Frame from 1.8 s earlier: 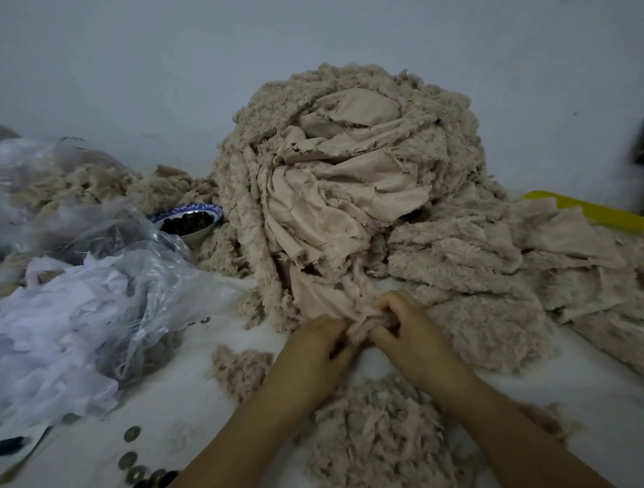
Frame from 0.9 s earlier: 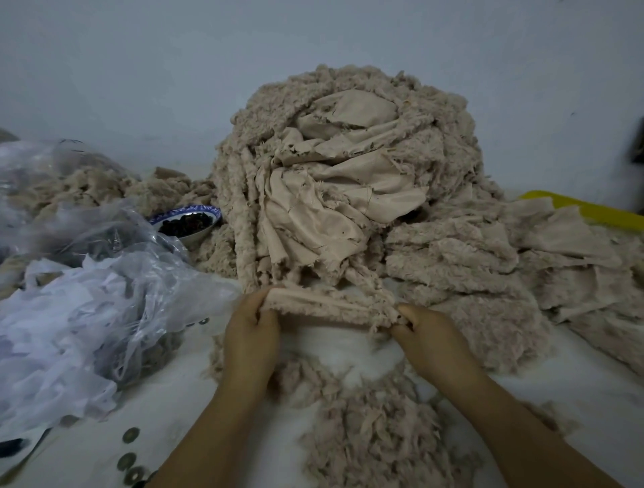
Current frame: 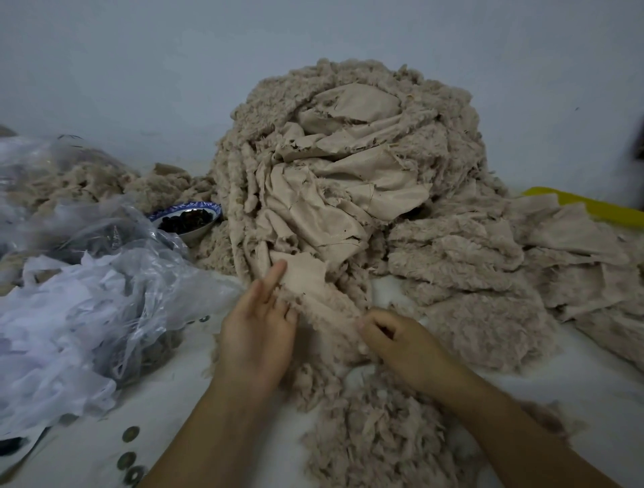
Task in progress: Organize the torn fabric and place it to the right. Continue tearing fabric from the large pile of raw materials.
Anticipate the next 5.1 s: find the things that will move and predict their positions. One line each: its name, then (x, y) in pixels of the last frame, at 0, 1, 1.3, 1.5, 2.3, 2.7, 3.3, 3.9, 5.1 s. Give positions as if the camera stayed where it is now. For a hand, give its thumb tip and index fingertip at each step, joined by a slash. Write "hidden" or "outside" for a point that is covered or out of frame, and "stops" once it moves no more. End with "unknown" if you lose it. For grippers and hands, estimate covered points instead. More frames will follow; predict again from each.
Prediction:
large beige furry fabric piece: (320, 297) (341, 297) (331, 297) (329, 297) (320, 300) (285, 301) (252, 301) (354, 321) (407, 297)
small beige fur scrap: hidden hidden hidden hidden hidden (377, 303) (375, 312) hidden (365, 306)
left hand: (268, 279)/(293, 264) (351, 296)/(355, 345) (336, 297)/(343, 319) (328, 291)/(347, 310) (332, 290)/(345, 321) (293, 286)/(322, 296) (274, 288)/(282, 285) (337, 295)/(356, 306) (344, 348)/(352, 351)
right hand: (354, 318)/(379, 342) (376, 289)/(366, 298) (346, 316)/(352, 325) (355, 327)/(362, 336) (361, 322)/(370, 333) (401, 299)/(399, 320) (403, 304)/(407, 326) (376, 287)/(358, 300) (440, 262)/(408, 282)

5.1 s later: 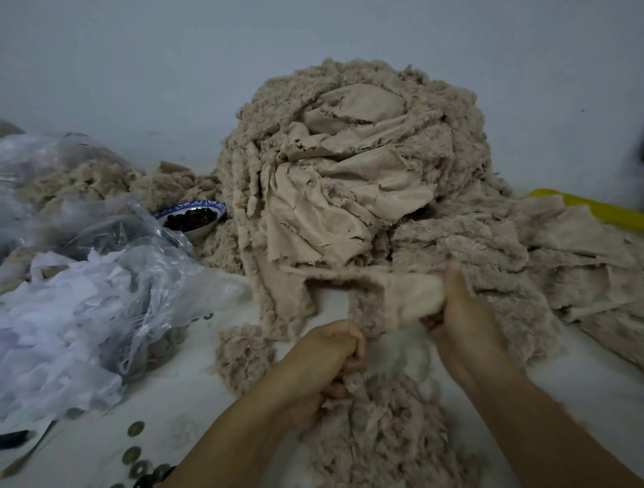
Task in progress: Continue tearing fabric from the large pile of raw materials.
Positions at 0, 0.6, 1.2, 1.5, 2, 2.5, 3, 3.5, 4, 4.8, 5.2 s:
large beige furry fabric piece: (411, 297) (355, 332) (358, 332) (334, 347) (368, 327) (355, 329) (348, 319) (348, 324) (355, 326) (357, 327) (342, 322)
left hand: (348, 347)/(356, 349) (287, 279)/(300, 269) (365, 311)/(368, 347) (321, 297)/(342, 306) (342, 300)/(356, 325) (343, 295)/(359, 298) (316, 293)/(328, 289) (319, 281)/(346, 280) (348, 288)/(355, 288) (329, 284)/(345, 284) (295, 272)/(313, 268)
right hand: (444, 262)/(412, 281) (383, 295)/(371, 312) (370, 293)/(383, 322) (335, 324)/(361, 349) (390, 290)/(384, 312) (355, 302)/(341, 301) (358, 297)/(340, 308) (369, 294)/(344, 302) (364, 290)/(341, 303) (360, 300)/(348, 306) (371, 300)/(346, 318)

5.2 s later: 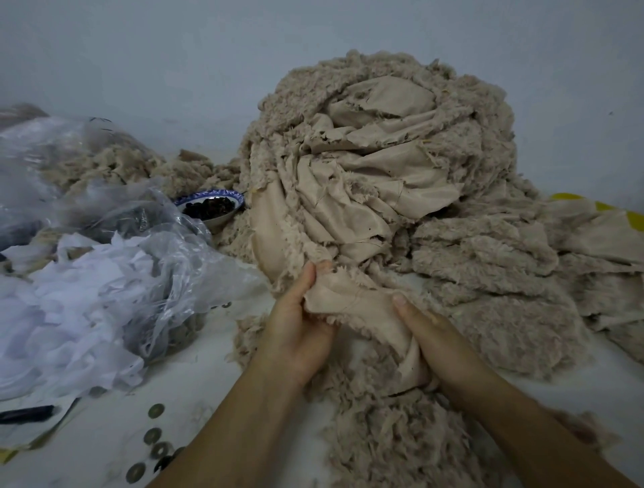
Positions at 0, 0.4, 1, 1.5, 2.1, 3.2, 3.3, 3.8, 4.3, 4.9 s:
large beige furry fabric piece: (367, 317) (368, 321) (409, 309) (422, 307) (376, 307) (519, 218) stops
left hand: (318, 264)/(336, 261) (331, 271)/(354, 273) (301, 263)/(318, 266) (342, 269)/(383, 287) (352, 281)/(354, 283) (283, 300)/(284, 310) (292, 294)/(293, 310) (406, 332)/(411, 334) (315, 264)/(334, 266) (424, 328)/(420, 359)
right hand: (397, 296)/(367, 314) (391, 290)/(368, 291) (442, 264)/(417, 263) (463, 257)/(426, 255) (380, 312)/(368, 299) (450, 274)/(431, 271) (416, 284)/(400, 287) (385, 294)/(373, 312) (356, 355)/(383, 370) (403, 288)/(379, 309)

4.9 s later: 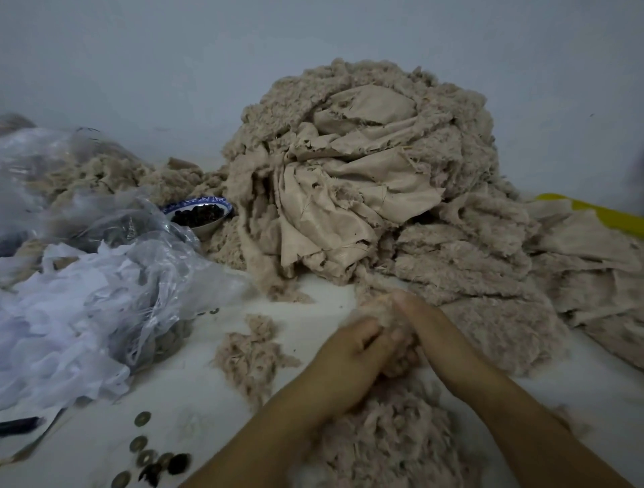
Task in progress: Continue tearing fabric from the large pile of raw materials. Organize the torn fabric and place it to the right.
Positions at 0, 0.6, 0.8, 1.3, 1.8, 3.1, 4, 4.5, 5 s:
beige furry fabric piece: (252, 216) (256, 256) (351, 289) (317, 284) (352, 299) (331, 302) (389, 303) (393, 305) (383, 313)
left hand: (405, 329)/(403, 359) (281, 267)/(300, 269) (380, 299)/(384, 301) (309, 270)/(317, 294) (338, 290)/(333, 284) (293, 273)/(319, 270) (351, 294)/(356, 293) (366, 288)/(359, 272) (364, 301)/(378, 308)
right hand: (384, 289)/(362, 311) (412, 271)/(403, 283) (384, 287)/(371, 275) (451, 259)/(429, 282) (403, 275)/(397, 268) (449, 260)/(454, 296) (391, 281)/(366, 283) (423, 263)/(375, 265) (417, 260)/(373, 272)

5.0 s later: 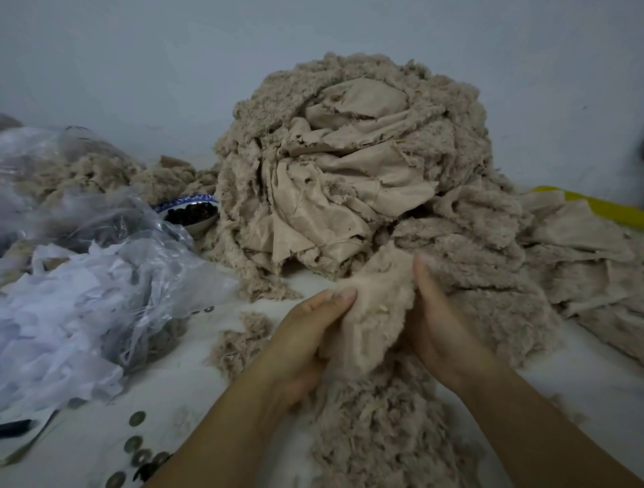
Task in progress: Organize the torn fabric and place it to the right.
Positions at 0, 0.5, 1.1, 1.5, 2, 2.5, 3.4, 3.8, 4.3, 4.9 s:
beige furry fabric piece: (376, 307) (347, 296) (337, 284) (395, 287) (411, 275) (403, 282) (465, 227) stops
long beige furry fabric strip: hidden hidden hidden hidden hidden hidden hidden hidden (233, 234) (339, 262)
left hand: (358, 295)/(371, 303) (321, 275)/(344, 274) (291, 265)/(313, 258) (389, 254)/(406, 260) (388, 240)/(393, 256) (385, 272)/(383, 291) (276, 276)/(280, 272) (432, 329)/(426, 321) (272, 280)/(253, 253) (377, 306)/(389, 312)
right hand: (410, 254)/(367, 266) (415, 276)/(401, 270) (402, 261)/(401, 297) (383, 303)/(378, 280) (442, 257)/(432, 248) (418, 246)/(393, 270) (412, 274)/(394, 282) (385, 278)/(363, 296) (392, 287)/(374, 294) (388, 278)/(354, 291)

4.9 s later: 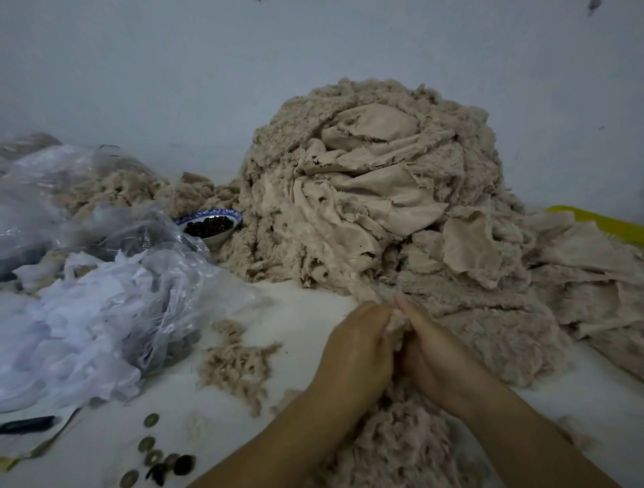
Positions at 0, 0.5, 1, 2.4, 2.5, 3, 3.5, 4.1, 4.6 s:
long beige furry fabric strip: (347, 277) (348, 271) (311, 283) (252, 207) (284, 228) (396, 306) (335, 291) (380, 293) (358, 311)
left hand: (384, 321)/(395, 327) (367, 283)/(377, 308) (272, 231)/(282, 234) (256, 215)/(262, 223) (301, 205)/(323, 229) (413, 313)/(405, 303) (311, 263)/(328, 278) (384, 296)/(395, 293) (326, 270)/(316, 260)
right hand: (395, 293)/(362, 306) (390, 301)/(387, 318) (384, 329)/(412, 345) (402, 311)/(423, 341) (392, 308)/(396, 341) (406, 298)/(401, 302) (415, 307)/(407, 303) (405, 290)/(391, 306) (389, 324)/(404, 337)

